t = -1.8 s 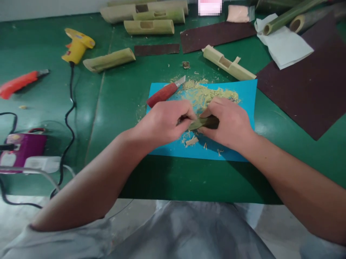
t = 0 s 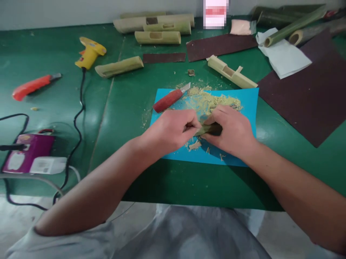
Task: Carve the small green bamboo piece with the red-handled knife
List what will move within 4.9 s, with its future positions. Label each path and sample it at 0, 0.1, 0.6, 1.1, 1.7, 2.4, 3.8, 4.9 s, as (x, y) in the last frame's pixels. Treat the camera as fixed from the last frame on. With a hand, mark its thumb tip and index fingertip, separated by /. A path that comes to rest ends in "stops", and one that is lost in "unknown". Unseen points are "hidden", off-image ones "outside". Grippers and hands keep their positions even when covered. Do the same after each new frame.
small dark sandpaper strip: (189, 127) (182, 129) (192, 125) (185, 128) (194, 127) (179, 113) (184, 123) (184, 126)
left hand: (191, 128)/(192, 133) (190, 127)/(192, 133) (192, 125)/(194, 129) (193, 126)/(194, 130) (194, 126)/(193, 131) (188, 113)/(189, 112) (194, 125)/(194, 124) (191, 133)/(198, 133)

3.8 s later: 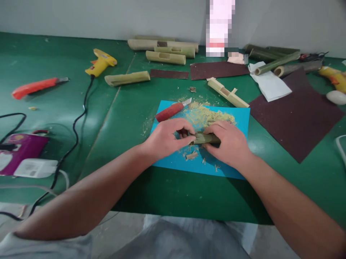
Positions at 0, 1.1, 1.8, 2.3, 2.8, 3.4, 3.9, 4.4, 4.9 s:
small dark sandpaper strip: (185, 135) (185, 137) (182, 145) (183, 145) (187, 143) (180, 148) (181, 149) (179, 145) (183, 142)
left hand: (194, 137)/(193, 135) (190, 144)/(197, 144) (190, 148)/(193, 153) (190, 148)/(194, 153) (190, 147)/(192, 152) (191, 146)/(195, 147) (192, 149)/(195, 148) (192, 143)/(190, 148) (194, 143)/(189, 149)
right hand: (206, 142)/(204, 136) (205, 144)/(206, 140) (205, 147)/(205, 143) stops

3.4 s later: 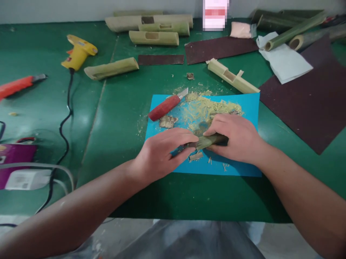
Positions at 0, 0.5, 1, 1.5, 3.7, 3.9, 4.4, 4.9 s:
small dark sandpaper strip: (182, 148) (182, 149) (180, 145) (185, 141) (186, 144) (190, 145) (194, 139) (191, 139)
left hand: (194, 145)/(199, 146) (195, 148)/(198, 146) (194, 141)/(193, 147) (197, 141)/(192, 148) (196, 148)/(191, 155) (198, 149)/(191, 157) stops

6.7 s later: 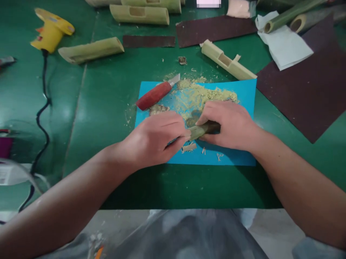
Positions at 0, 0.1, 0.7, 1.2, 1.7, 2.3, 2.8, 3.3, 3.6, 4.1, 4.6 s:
small green bamboo piece: (204, 129) (209, 128) (208, 128) (209, 130) (204, 129) (202, 128) (207, 124) (210, 114) (213, 114) (212, 118) (212, 121)
small dark sandpaper strip: (175, 141) (185, 135) (184, 133) (187, 138) (180, 139) (180, 134) (177, 132) (168, 87) (193, 114) (191, 115) (198, 130)
left hand: (192, 134)/(188, 141) (193, 134)/(187, 141) (195, 131)/(188, 139) (195, 133)/(189, 141) (194, 134)/(188, 141) (192, 138)/(185, 145) (187, 129)/(193, 128) (182, 84)/(183, 89) (201, 110)/(202, 111) (201, 111)/(202, 115) (207, 121)/(200, 129)
right hand: (202, 135)/(204, 129) (203, 134)/(204, 128) (203, 134)/(204, 128) (204, 134)/(204, 128) (204, 134)/(204, 129) (200, 133)/(201, 129) (216, 128)/(210, 118) (212, 120)/(215, 115) (211, 122)/(217, 117) (209, 125)/(207, 107) (210, 127)/(205, 109)

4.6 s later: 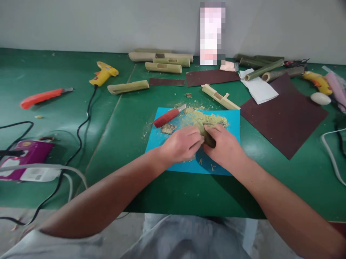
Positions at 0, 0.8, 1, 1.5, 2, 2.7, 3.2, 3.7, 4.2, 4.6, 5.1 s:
small dark sandpaper strip: (195, 143) (190, 129) (190, 128) (196, 136) (197, 137) (198, 144) (190, 130) (197, 146) (195, 142) (185, 124) (185, 124)
left hand: (202, 136)/(197, 143) (197, 126)/(200, 124) (197, 126)/(199, 124) (203, 133)/(204, 135) (202, 133)/(200, 137) (203, 136)/(199, 142) (197, 126)/(199, 126) (202, 137)/(200, 141) (201, 135)/(197, 141) (198, 129)/(193, 134) (198, 129)/(195, 133)
right hand: (205, 142)/(202, 128) (206, 139)/(206, 139) (207, 138)/(207, 138) (204, 140)/(207, 140) (204, 141)/(207, 140) (205, 142)/(207, 140) (202, 143)/(207, 138) (203, 144)/(207, 143) stops

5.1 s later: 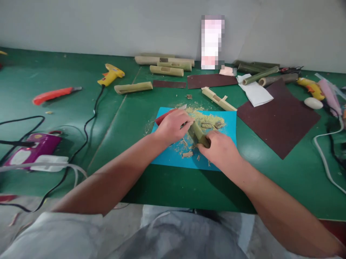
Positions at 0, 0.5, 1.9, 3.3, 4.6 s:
small dark sandpaper strip: (184, 124) (185, 127) (185, 128) (188, 135) (187, 130)
left hand: (195, 129)/(194, 134) (196, 131)/(194, 136) (192, 125)/(194, 125) (196, 129)/(196, 132) (195, 128)/(195, 131)

